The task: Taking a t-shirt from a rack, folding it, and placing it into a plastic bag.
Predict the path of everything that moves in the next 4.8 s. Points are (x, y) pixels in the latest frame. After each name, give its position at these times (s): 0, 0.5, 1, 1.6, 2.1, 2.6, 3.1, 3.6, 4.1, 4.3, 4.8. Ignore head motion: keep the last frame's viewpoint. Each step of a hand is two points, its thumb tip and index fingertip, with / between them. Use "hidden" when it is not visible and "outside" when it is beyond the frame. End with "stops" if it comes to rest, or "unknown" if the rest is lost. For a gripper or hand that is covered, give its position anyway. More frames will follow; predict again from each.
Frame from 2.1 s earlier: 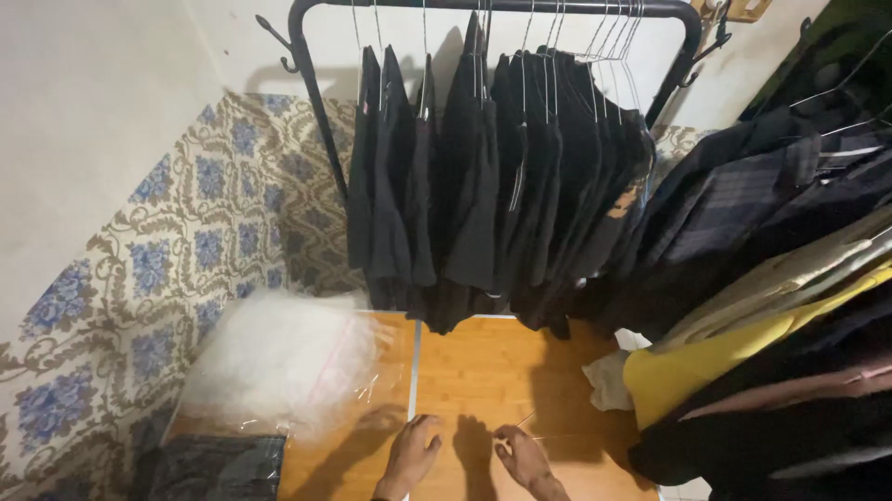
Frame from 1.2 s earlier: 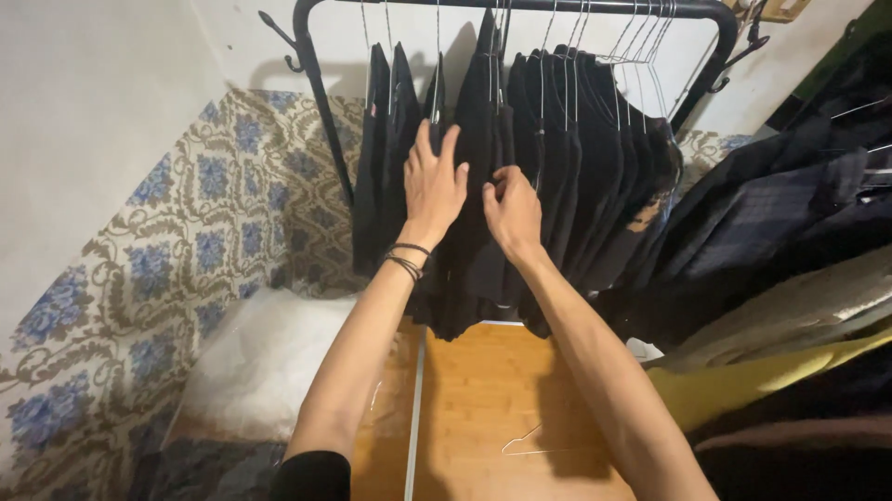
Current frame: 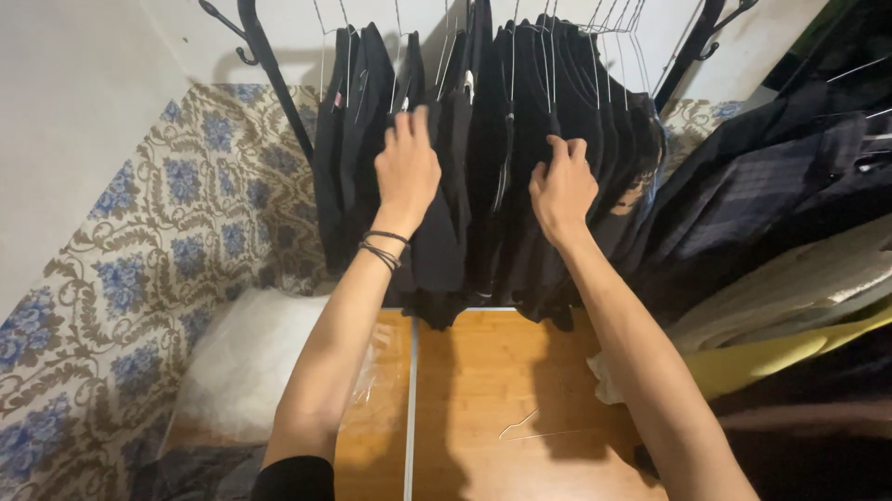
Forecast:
black Radiohead t-shirt: (585, 181) (585, 181) (585, 181) (585, 181) (585, 181) (569, 171) (573, 167) (582, 187) (568, 197) (572, 199) (512, 349)
thin wire hanger: hidden hidden hidden hidden hidden (608, 51) (608, 51) (608, 51) (581, 51) (586, 50) (542, 195)
left hand: (425, 143)/(420, 116) (539, 157)/(551, 125) (513, 179)/(523, 153) (496, 186)/(510, 157) (530, 186)/(523, 155) (501, 162)/(491, 152) (508, 157)/(498, 151) (529, 186)/(525, 171) (542, 187)/(532, 182) (561, 190)/(543, 170) (526, 328)/(510, 268)
right hand: (542, 164)/(552, 137) (538, 189)/(553, 141) (591, 177)/(608, 159) (598, 156)/(600, 178) (550, 125)/(544, 124) (600, 132)/(616, 108) (600, 133)/(615, 125) (539, 107)/(568, 96) (567, 85)/(574, 79) (575, 84)/(576, 82) (518, 269)/(535, 257)

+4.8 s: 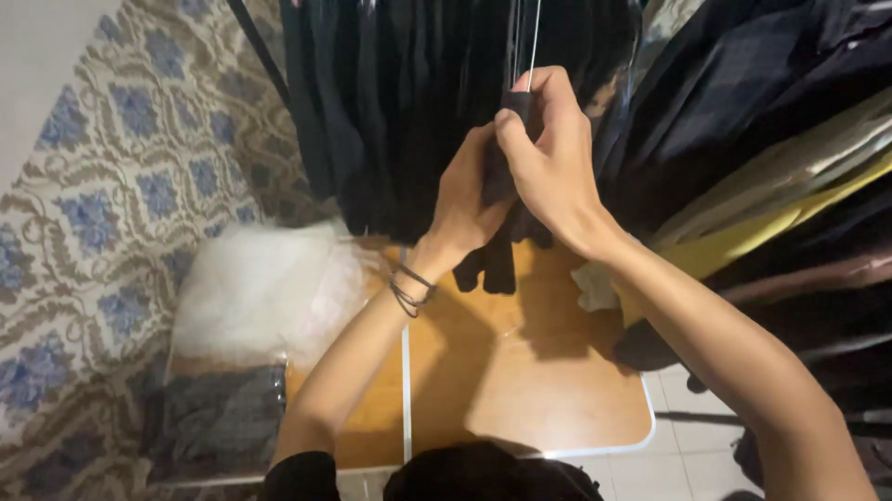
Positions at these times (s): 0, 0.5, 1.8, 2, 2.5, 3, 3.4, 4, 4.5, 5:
black Radiohead t-shirt: (502, 174) (453, 273) (452, 383) (451, 383) (444, 423) (433, 420) (426, 441) (436, 412) (444, 391) (445, 407)
thin wire hanger: (527, 49) (474, 168) (443, 357) (430, 354) (452, 375) (432, 353) (404, 349) (444, 348) (458, 376) (468, 397)
left hand: (515, 182)/(498, 123) (467, 301)/(444, 253) (436, 442)/(430, 403) (430, 427)/(422, 396) (403, 435)/(406, 416) (354, 409)/(358, 386) (316, 407)/(322, 390) (378, 383)/(379, 367) (411, 401)/(407, 392) (398, 408)/(396, 400)
right hand: (505, 109)/(520, 98) (431, 273)/(452, 257) (430, 408)/(436, 401) (423, 413)/(424, 399) (485, 361)/(485, 350) (493, 362)/(492, 345) (517, 362)/(514, 362) (493, 362)/(499, 353) (485, 385)/(493, 366) (470, 398)/(474, 398)

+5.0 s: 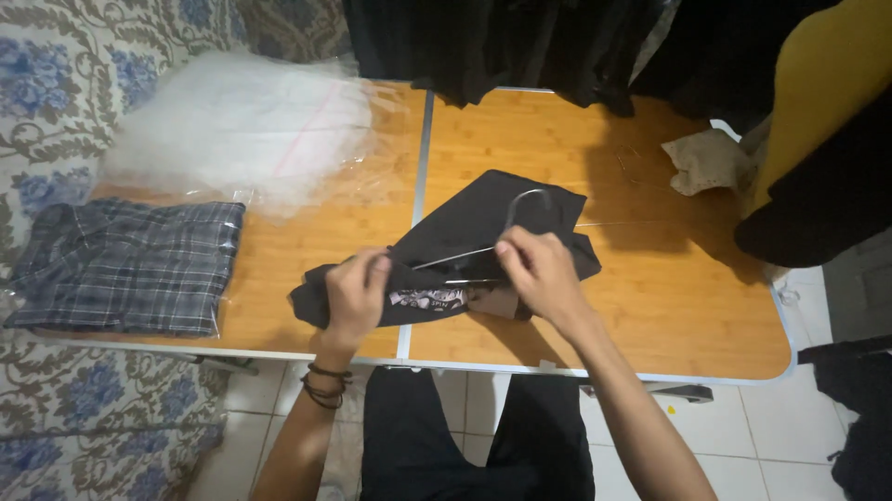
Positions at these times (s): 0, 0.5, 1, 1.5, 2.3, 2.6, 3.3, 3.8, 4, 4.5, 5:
black Radiohead t-shirt: (460, 253) (464, 259) (460, 256) (453, 264) (455, 257) (455, 257) (455, 257) (455, 257) (455, 257) (455, 257) (449, 275)
thin wire hanger: (495, 260) (667, 200) (663, 185) (636, 183) (636, 189) (632, 179) (638, 160) (643, 142) (647, 138) (652, 131) (634, 148)
thin wire hanger: (606, 217) (606, 217) (606, 217) (606, 217) (626, 170) (625, 176) (636, 156) (641, 139) (644, 136) (649, 132) (631, 150)
left hand: (384, 257)/(382, 251) (398, 251)/(396, 248) (557, 225)/(551, 172) (532, 237)/(529, 243) (587, 232)/(582, 165) (587, 222)/(586, 181) (570, 177)/(585, 150) (571, 186)/(582, 154) (574, 185)/(582, 157) (543, 168)/(542, 151) (410, 283)/(403, 263)
right hand: (502, 247)/(506, 253) (678, 171)/(658, 183) (675, 145)/(668, 172) (654, 158)/(654, 185) (624, 178)/(628, 173) (631, 185)/(627, 160) (652, 206)/(668, 186) (644, 193)/(668, 184) (651, 179)/(672, 170) (658, 171)/(703, 156) (507, 307)/(512, 263)

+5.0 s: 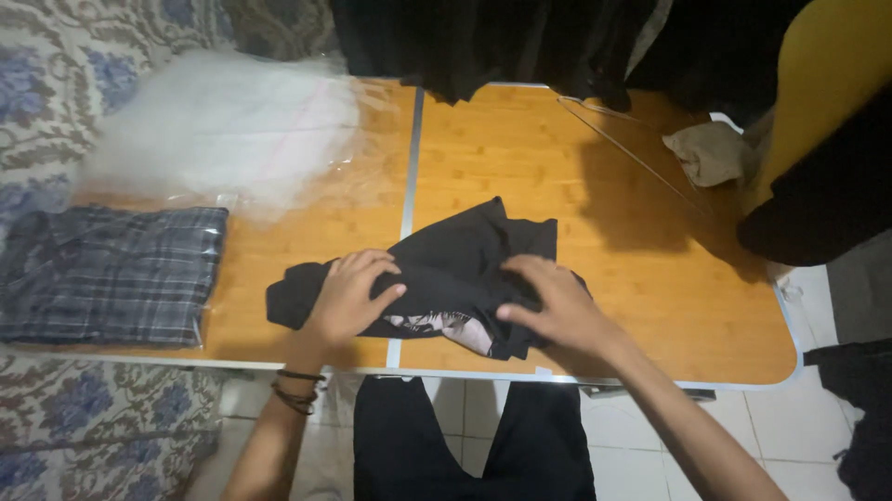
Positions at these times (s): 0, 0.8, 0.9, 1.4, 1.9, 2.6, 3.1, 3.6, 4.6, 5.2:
black Radiohead t-shirt: (439, 281) (474, 274) (510, 270) (491, 270) (579, 257) (566, 245) (567, 254) (518, 285) (535, 47) (502, 225)
left hand: (401, 287)/(394, 266) (450, 314)/(446, 262) (429, 302)/(425, 264) (524, 307)/(502, 245) (427, 221)/(434, 190) (396, 209)/(383, 190) (359, 173)/(357, 171) (364, 257)/(357, 249) unknown
right hand: (501, 311)/(507, 266) (572, 260)/(569, 240) (611, 242)/(614, 228) (558, 301)/(531, 254) (691, 215)/(708, 180) (775, 179)/(761, 156) (816, 192)/(826, 149) (700, 285)/(688, 248) (820, 90)/(828, 95) (635, 353)/(624, 317)

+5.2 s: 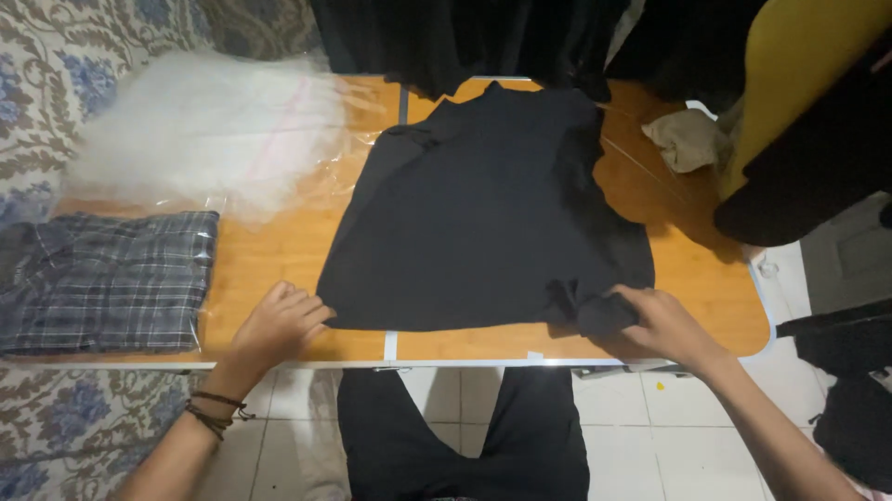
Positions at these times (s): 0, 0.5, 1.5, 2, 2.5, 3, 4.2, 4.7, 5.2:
black Radiohead t-shirt: (488, 216) (480, 240) (480, 240) (483, 243) (468, 247) (468, 249) (482, 235) (482, 235) (468, 248)
left hand: (325, 329)/(327, 317) (339, 315)/(332, 302) (416, 215)/(405, 188) (423, 131)/(418, 121) (348, 97)/(341, 90) (363, 107)/(363, 98) (419, 300)/(409, 256) (494, 146)/(483, 135) (500, 108)/(482, 107)
right hand: (618, 329)/(607, 297) (626, 298)/(615, 287) (616, 211)/(637, 195) (550, 177)/(566, 159) (553, 180)/(567, 164) (552, 181)/(567, 164) (578, 301)/(598, 262) (584, 211)/(596, 198) (580, 211)/(592, 198)

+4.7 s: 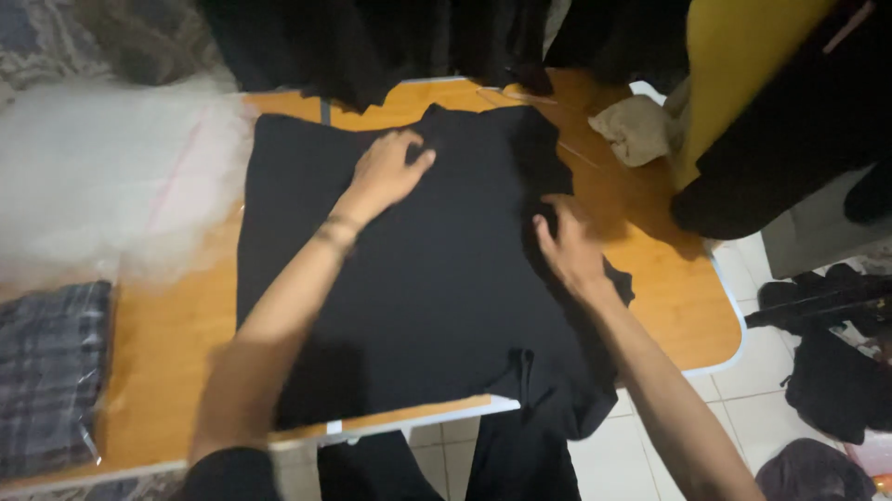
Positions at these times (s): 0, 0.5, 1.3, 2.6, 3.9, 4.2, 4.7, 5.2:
black Radiohead t-shirt: (418, 271) (416, 270) (421, 274) (404, 278) (409, 275) (404, 278) (405, 268) (413, 254)
left hand: (430, 157)/(417, 143) (439, 103)/(419, 104) (449, 103)/(424, 119) (466, 102)/(474, 89) (556, 164)/(559, 149) (552, 163)/(555, 157) (561, 156)/(563, 134) (435, 339)/(417, 292)
right hand: (537, 222)/(549, 204) (533, 222)/(545, 206) (533, 229)/(542, 213) (542, 224)/(567, 205) (542, 227)/(569, 208) (547, 224)/(571, 204) (569, 218)/(587, 203) (565, 279)/(575, 248)

